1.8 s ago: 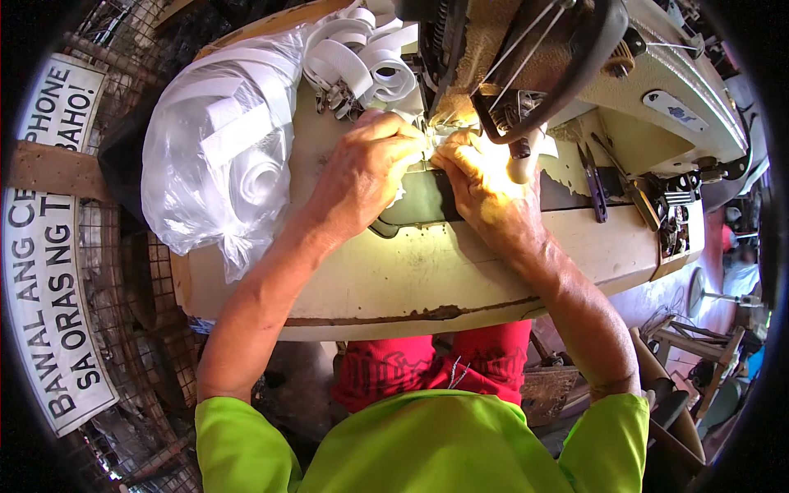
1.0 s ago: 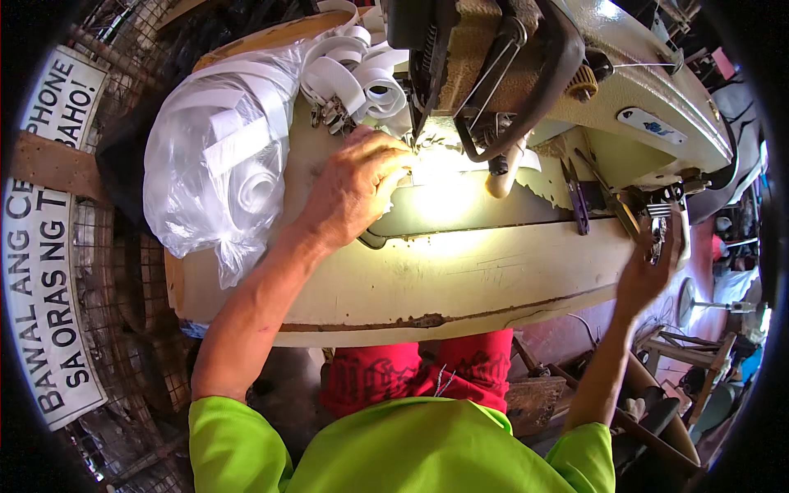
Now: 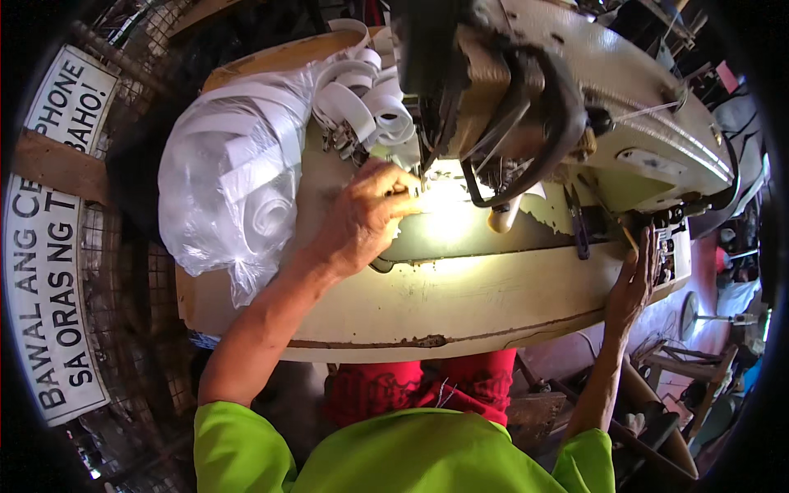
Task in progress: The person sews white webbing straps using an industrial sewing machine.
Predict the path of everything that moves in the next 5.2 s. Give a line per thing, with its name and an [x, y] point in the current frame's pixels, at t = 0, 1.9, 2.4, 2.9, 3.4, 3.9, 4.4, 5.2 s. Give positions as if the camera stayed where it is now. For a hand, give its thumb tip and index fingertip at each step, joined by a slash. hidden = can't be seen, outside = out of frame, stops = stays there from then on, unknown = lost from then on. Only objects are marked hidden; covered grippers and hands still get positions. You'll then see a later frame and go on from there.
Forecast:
white webbing strap with clip: [434, 187] [432, 183] [433, 179] [431, 179] [431, 176] [433, 175] [433, 174] [439, 171]
left hand: [400, 212]/[425, 205] [403, 191]/[417, 178] [404, 187]/[416, 177] [403, 183]/[415, 176] [406, 184]/[417, 175] [411, 195]/[422, 189] [411, 190]/[420, 183] [412, 189]/[424, 175]
right hand: [634, 251]/[649, 227] [476, 242]/[477, 199] [641, 246]/[661, 226] [642, 251]/[659, 232] [640, 249]/[646, 235] [640, 249]/[646, 234] [719, 212]/[734, 195] [724, 206]/[730, 194]

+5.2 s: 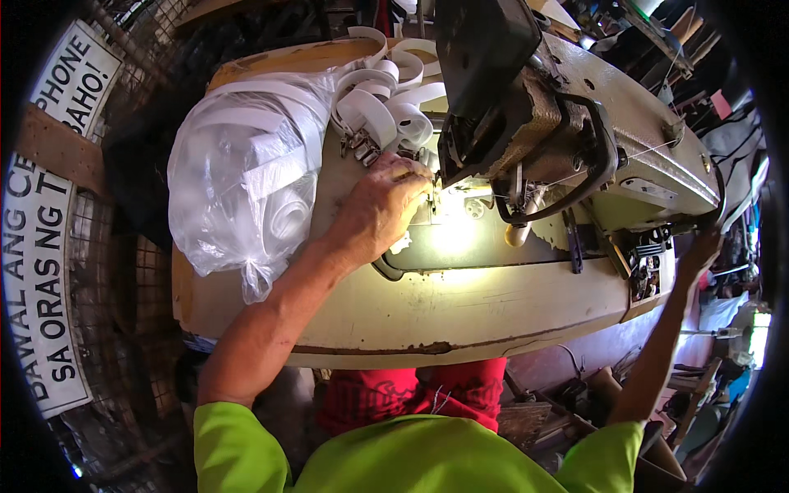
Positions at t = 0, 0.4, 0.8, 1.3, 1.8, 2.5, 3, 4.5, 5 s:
clear plastic bag of white straps: [245, 179] [245, 179] [245, 179] [245, 179] [222, 191] [175, 154] [175, 154] [199, 171] [215, 157]
bunch of white straps with metal clips: [381, 105] [381, 105] [370, 90] [370, 90] [382, 91] [400, 106] [375, 98] stops
white webbing strap with clip: [445, 186] [413, 140] [397, 122] [405, 129] hidden hidden hidden hidden hidden
left hand: [418, 201]/[431, 189] [394, 190]/[413, 168] [362, 162]/[374, 138] [368, 176]/[384, 151] [345, 153]/[343, 118] [406, 27]/[385, 23] outside [189, 256]/[191, 240] [197, 232]/[201, 221]
right hand: [709, 222]/[715, 211] [710, 163]/[709, 144] [722, 184]/[720, 174] [569, 258]/[580, 240] [571, 253]/[578, 244] [573, 261]/[578, 254] [573, 258]/[578, 251] [572, 249]/[575, 240] [571, 250]/[576, 243]

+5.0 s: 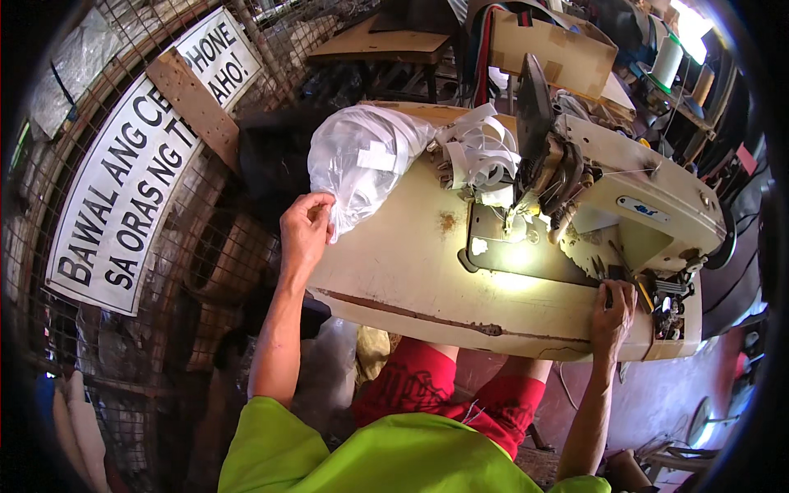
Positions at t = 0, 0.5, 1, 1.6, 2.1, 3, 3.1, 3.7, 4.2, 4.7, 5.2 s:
white webbing strap: hidden hidden hidden hidden [339, 232] [329, 235] [335, 241] [519, 316] [577, 314] [562, 314] [544, 310]
left hand: [328, 209]/[334, 202] [332, 224]/[330, 215] [339, 235]/[335, 225] [339, 234]/[337, 223] [333, 230]/[333, 231] [324, 240]/[325, 233] [332, 247]/[331, 239] [366, 249]/[367, 234] [277, 359]/[275, 355] [287, 359]/[283, 349] [261, 369]/[257, 361]

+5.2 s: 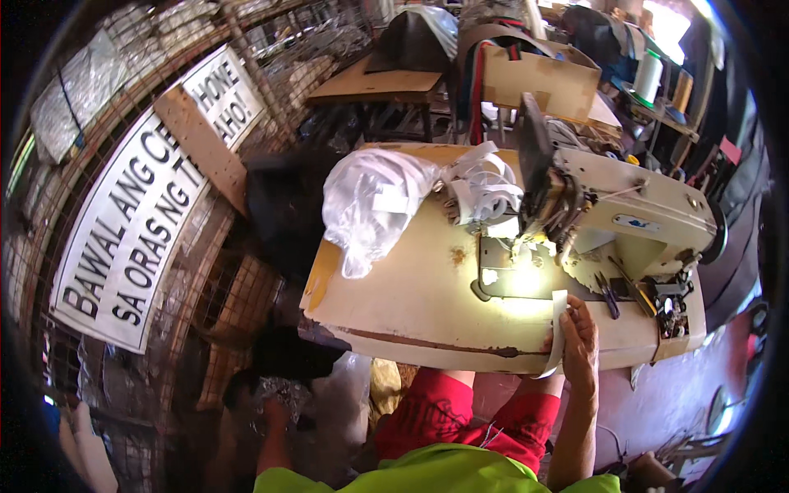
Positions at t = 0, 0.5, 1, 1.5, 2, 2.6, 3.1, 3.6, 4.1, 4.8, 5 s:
white webbing strap: [557, 330] [557, 331] [552, 318] [532, 274] [528, 280] [531, 286] [533, 284] [519, 275] [534, 284] [568, 275] [570, 275]
small metal clip: hidden hidden [359, 291] [509, 267] [511, 273] [517, 276] [521, 275] [506, 273] [516, 281] [527, 291] [529, 290]
left hand: [282, 407]/[278, 399] [292, 403]/[285, 399] [357, 297]/[364, 293] [509, 268]/[513, 273] [511, 277]/[513, 276] [511, 284]/[522, 279] [519, 285]/[527, 276] [512, 277]/[519, 283] [521, 281]/[518, 288] [525, 294]/[525, 290] [529, 294]/[532, 289]
right hand: [567, 312]/[563, 300] [562, 318]/[556, 306] [552, 315]/[549, 314] [540, 288]/[542, 281] [527, 289]/[527, 281] [526, 293]/[531, 297] [528, 293]/[530, 282] [529, 303]/[526, 277] [545, 307]/[543, 285] [534, 302]/[539, 294] [534, 300]/[539, 294]

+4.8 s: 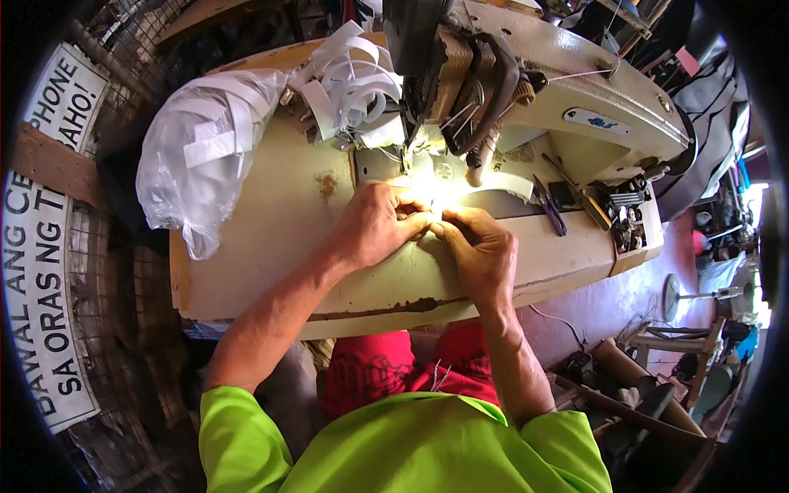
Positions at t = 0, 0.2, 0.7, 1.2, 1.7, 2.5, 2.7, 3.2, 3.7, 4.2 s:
white webbing strap: [487, 184] [490, 184] [494, 198] [468, 218] [446, 201] [451, 186] [439, 170] [423, 180] [418, 179] [416, 174]
small metal clip: [430, 212] [434, 210] [436, 211] [431, 218] [421, 198] [412, 189] [409, 181] hidden hidden hidden
left hand: [429, 218]/[428, 211] [434, 217]/[437, 208] [436, 212]/[441, 198] [433, 225]/[436, 216] [428, 208]/[432, 201] [409, 200]/[415, 191] [404, 194]/[408, 187] [385, 204]/[408, 192] [385, 203]/[409, 190] [391, 191]/[408, 181]
right hand: [443, 225]/[449, 213] [444, 223]/[449, 213] [451, 217]/[450, 210] [459, 213]/[467, 191] [439, 213]/[445, 214] [441, 201]/[434, 188] [439, 192]/[426, 180] [431, 199]/[428, 184] [427, 197]/[427, 188] [427, 189]/[427, 181]

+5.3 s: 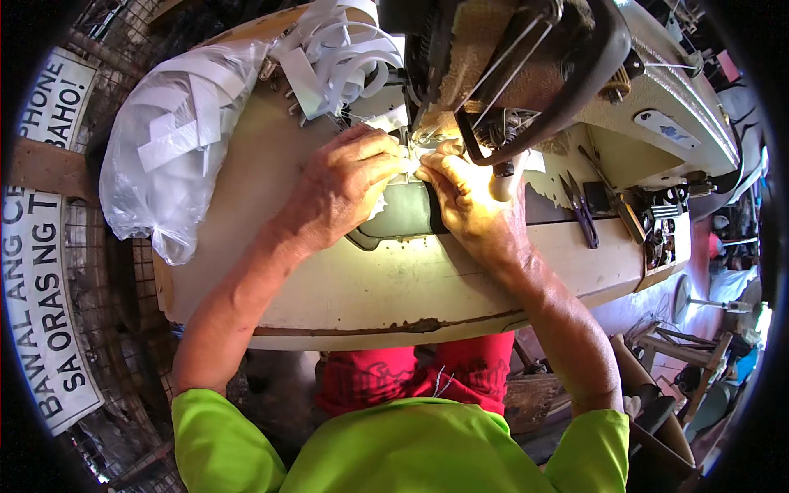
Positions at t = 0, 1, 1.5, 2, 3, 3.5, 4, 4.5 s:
white webbing strap: [422, 159] [437, 157] [438, 162] [434, 161] [428, 146] [429, 149] [430, 146] [434, 144]
left hand: [386, 181]/[406, 167] [381, 188]/[408, 172] [382, 188]/[410, 178] [381, 187]/[406, 175] [389, 164]/[403, 154] [387, 162]/[403, 151] [383, 164]/[399, 148] [388, 159]/[403, 149]
right hand: [430, 171]/[435, 157] [634, 221]/[654, 201] unknown

